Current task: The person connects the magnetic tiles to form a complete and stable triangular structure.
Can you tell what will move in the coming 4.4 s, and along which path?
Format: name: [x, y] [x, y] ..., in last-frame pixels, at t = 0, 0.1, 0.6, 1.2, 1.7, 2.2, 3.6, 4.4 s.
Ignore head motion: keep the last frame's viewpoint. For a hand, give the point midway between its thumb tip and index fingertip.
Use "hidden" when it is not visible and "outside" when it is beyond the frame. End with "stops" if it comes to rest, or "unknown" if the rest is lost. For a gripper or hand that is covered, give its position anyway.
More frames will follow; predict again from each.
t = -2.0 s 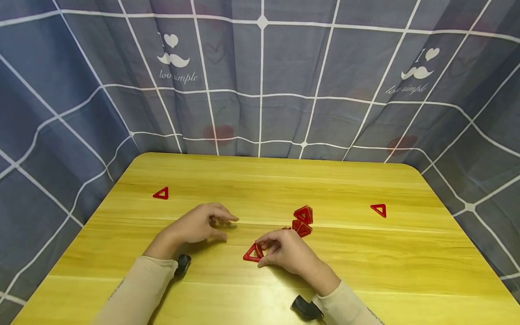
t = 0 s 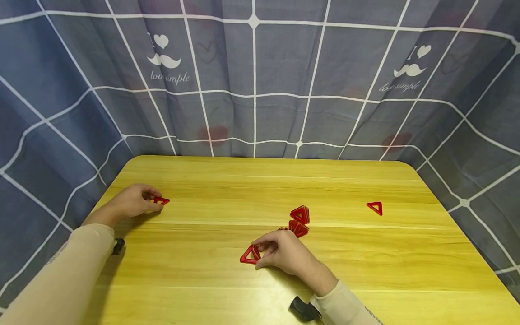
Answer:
red triangular magnetic tile: [161, 201] [161, 202] [180, 202] [230, 234] [245, 251] [244, 252] hidden hidden
left hand: [157, 204] [158, 205] [177, 206] [229, 239] [243, 257] stops
right hand: [251, 259] [251, 259] [251, 259] [251, 259] [251, 258] [251, 261] [274, 249] [374, 211]

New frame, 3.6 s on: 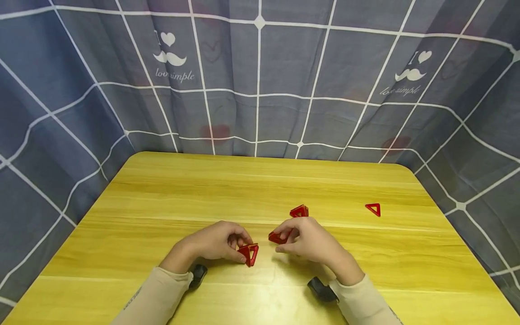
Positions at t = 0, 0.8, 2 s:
right hand: [274, 246] [373, 211] [371, 210]

